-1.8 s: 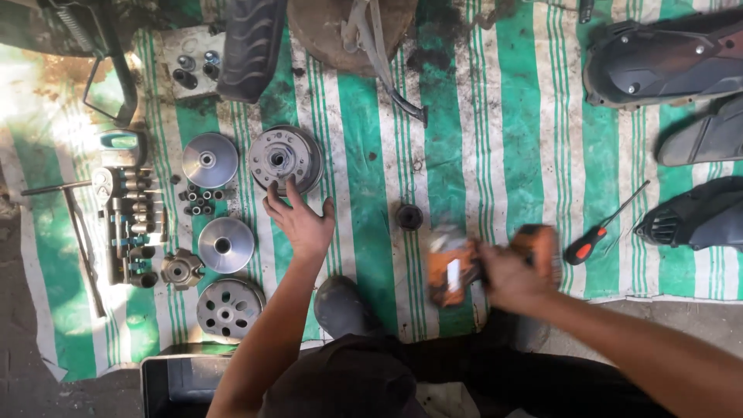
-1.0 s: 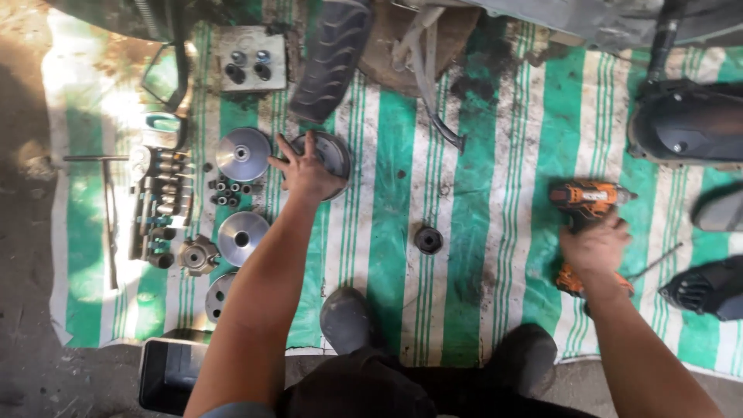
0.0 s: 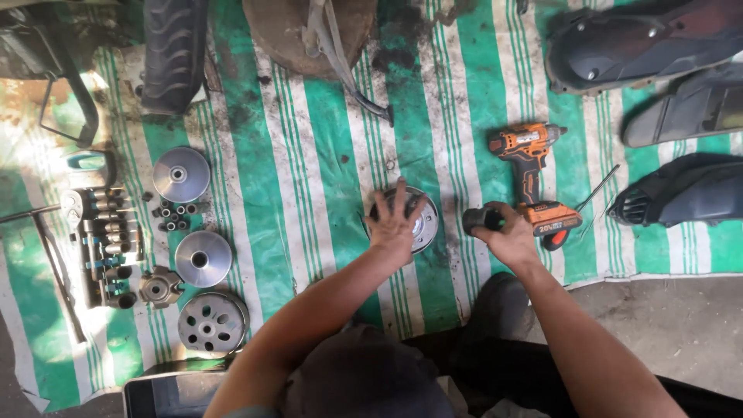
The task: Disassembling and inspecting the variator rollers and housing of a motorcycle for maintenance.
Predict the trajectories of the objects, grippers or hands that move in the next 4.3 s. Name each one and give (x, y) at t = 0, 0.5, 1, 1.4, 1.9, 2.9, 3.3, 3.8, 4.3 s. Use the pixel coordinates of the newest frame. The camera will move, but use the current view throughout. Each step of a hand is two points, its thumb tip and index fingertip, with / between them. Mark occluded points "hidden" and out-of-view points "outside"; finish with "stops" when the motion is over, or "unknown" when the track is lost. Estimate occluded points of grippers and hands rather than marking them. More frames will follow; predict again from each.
orange cordless impact wrench: (527, 163) (527, 163) (527, 163) (527, 163) (527, 163) (531, 152) (532, 160) (574, 148) (512, 223)
large black impact socket: (479, 221) (485, 236) (428, 226) (418, 224) (415, 224) (418, 212) stops
left hand: (408, 257)/(418, 200) (381, 278)/(356, 223) (364, 230)/(348, 189) (362, 218)/(350, 182) (363, 218)/(352, 183) (361, 206)/(351, 176) (363, 200)/(354, 174) (380, 201)/(366, 167) (374, 210)/(360, 176)
right hand: (474, 230)/(488, 208) (505, 216)/(446, 204) (422, 230)/(433, 200) (415, 234)/(430, 201) (415, 233)/(429, 202) (515, 176)/(547, 166) (518, 167)/(545, 164) (547, 155)/(554, 154) (496, 238)/(508, 242)

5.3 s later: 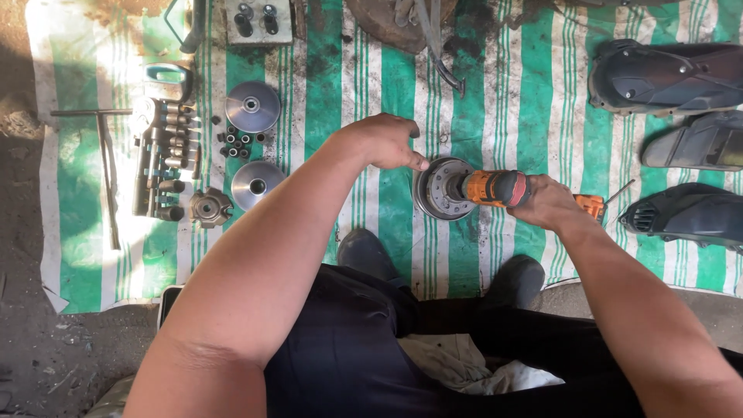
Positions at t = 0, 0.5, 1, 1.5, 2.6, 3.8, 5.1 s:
orange cordless impact wrench: (506, 190) (499, 193) (481, 184) (481, 184) (481, 194) (462, 183) (473, 194)
large black impact socket: (457, 187) (454, 187) (443, 186) (445, 184) (446, 193) (427, 176) (433, 181)
round steel driven pulley: (443, 189) (443, 189) (443, 189) (443, 189) (443, 189) (427, 188) (435, 191)
left hand: (429, 169)/(413, 138) (433, 163)/(419, 133) (437, 161)/(422, 134) (428, 162)/(413, 132) (428, 146)/(413, 112) (443, 151)/(422, 165) (456, 151)/(430, 167)
right hand: (507, 209)/(520, 197) (503, 210)/(509, 206) (493, 204)/(496, 199) (495, 207)/(501, 195) (500, 214)/(500, 197) (471, 213)/(490, 208) (482, 224)/(499, 219)

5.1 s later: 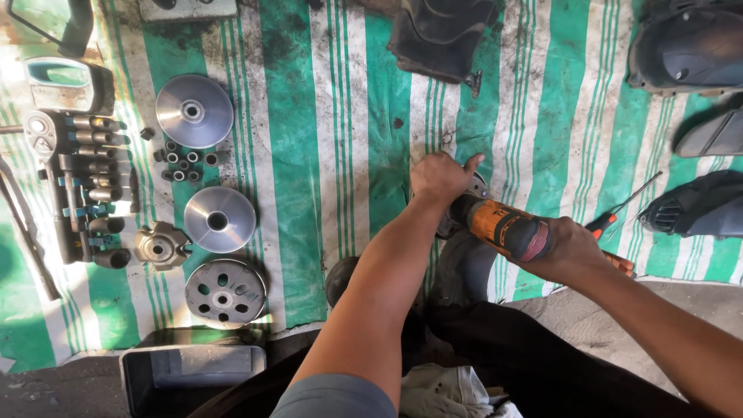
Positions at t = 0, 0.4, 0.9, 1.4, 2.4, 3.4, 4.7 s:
orange cordless impact wrench: (515, 232) (513, 228) (515, 235) (516, 238) (522, 234) (634, 199) (576, 182)
large black impact socket: (462, 209) (461, 207) (463, 211) (463, 208) (470, 206) (564, 166) (590, 134)
perforated silver clutch plate: (461, 197) (461, 193) (462, 197) (462, 199) (465, 195) (487, 208) (499, 217)
left hand: (478, 155)/(442, 169) (473, 153)/(442, 168) (471, 157)/(443, 169) (470, 158)/(444, 169) (467, 160)/(453, 162) (490, 153)/(483, 150) (393, 191)/(375, 175)
right hand: (510, 250)/(526, 240) (504, 251)/(527, 245) (509, 259)/(526, 260) (510, 263)/(526, 259) (516, 255)/(532, 249) (623, 224)/(622, 223) (501, 264)/(504, 184)

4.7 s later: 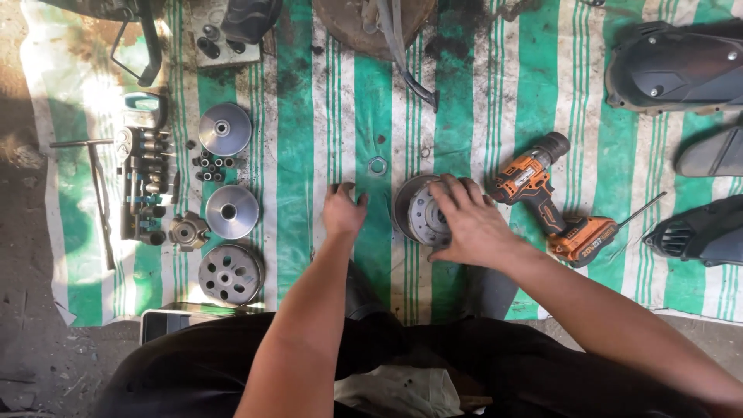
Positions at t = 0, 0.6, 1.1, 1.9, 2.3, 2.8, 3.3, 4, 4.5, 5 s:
perforated silver clutch plate: (437, 214) (490, 151) (471, 146) (475, 151) stops
large coil spring: hidden (439, 208) (435, 210) (393, 151) (320, 119) (282, 98) (272, 104) (267, 109) stops
left hand: (366, 198)/(352, 185) (383, 196)/(379, 188) (440, 238)/(426, 182) (389, 151)/(371, 129) (280, 132)/(301, 152) (288, 98)/(265, 93) (285, 104)/(260, 93) (327, 131)/(321, 110) (142, 225)/(139, 217) (177, 202)/(179, 197)
right hand: (437, 256)/(434, 183) (475, 148)/(495, 122) (465, 154)/(485, 126) (543, 176)/(553, 142) (526, 208)/(526, 174) (519, 206)/(521, 182) (514, 197)/(519, 177) (507, 190)/(507, 164) (518, 191)/(519, 173) (500, 232)/(502, 214)

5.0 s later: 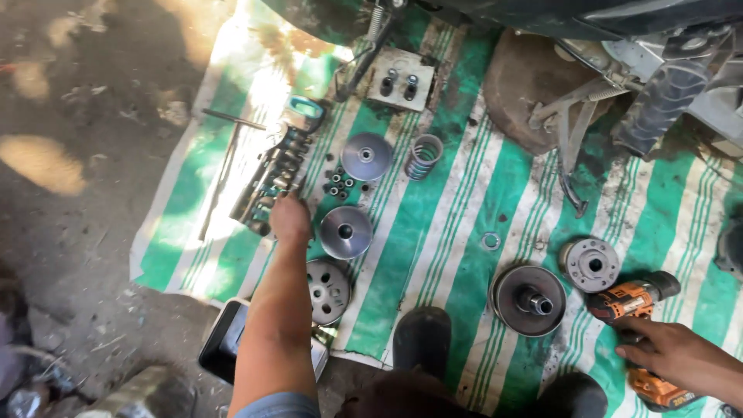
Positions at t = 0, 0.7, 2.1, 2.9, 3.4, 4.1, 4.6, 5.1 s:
round steel driven pulley: (528, 301) (528, 301) (529, 301) (521, 240) (355, 286) outside outside (21, 237)
small dark sandpaper strip: (296, 192) (447, 258) (564, 341) (581, 266) (521, 260) (384, 259) (348, 251) outside
left hand: (298, 201)/(296, 197) (462, 262)/(451, 235) (432, 287)/(423, 282) (337, 257)/(343, 245) (284, 260)/(308, 203) outside/(127, 318) outside/(103, 290) (135, 282)/(92, 223)
right hand: (626, 351)/(623, 333) (518, 259)/(507, 243) (565, 310)/(563, 312) (567, 235)/(574, 240) (476, 206)/(501, 220) (287, 254)/(309, 255) (203, 236)/(221, 231) outside

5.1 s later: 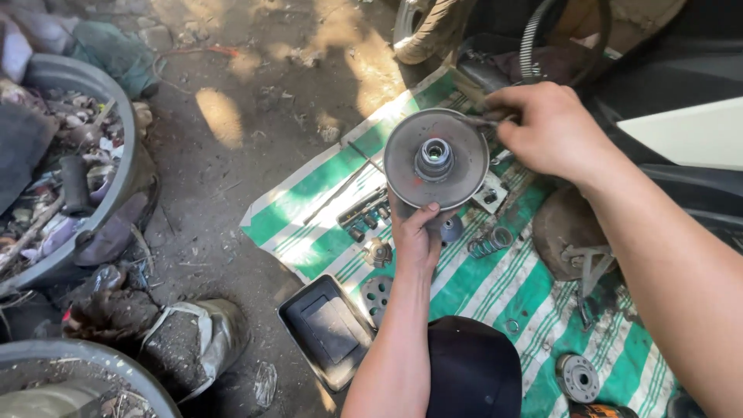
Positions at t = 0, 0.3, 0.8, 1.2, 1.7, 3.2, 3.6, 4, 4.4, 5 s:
round steel driven pulley: (435, 159) (381, 158) (357, 164) (364, 164) (365, 162) (381, 165) (382, 167) (382, 172) (393, 168) (404, 172)
small dark sandpaper strip: (485, 118) (382, 116) (366, 116) (371, 121) (363, 110) hidden hidden hidden (400, 115) (411, 120)
left hand: (435, 209)/(403, 169) (385, 204)/(358, 171) (364, 206)/(334, 176) (376, 201)/(339, 177) (372, 197)/(340, 173) (383, 202)/(361, 176) (385, 201)/(363, 176) (385, 204)/(365, 177) (388, 206)/(369, 175) (402, 203)/(377, 174)
right hand: (510, 131)/(493, 106) (403, 114)/(396, 108) (369, 115)/(371, 114) (376, 112)/(382, 110) (363, 108)/(367, 106) (358, 114)/(360, 116) (354, 119)/(355, 120) (350, 132)/(351, 133) (409, 106)/(406, 102) (425, 117)/(419, 120)

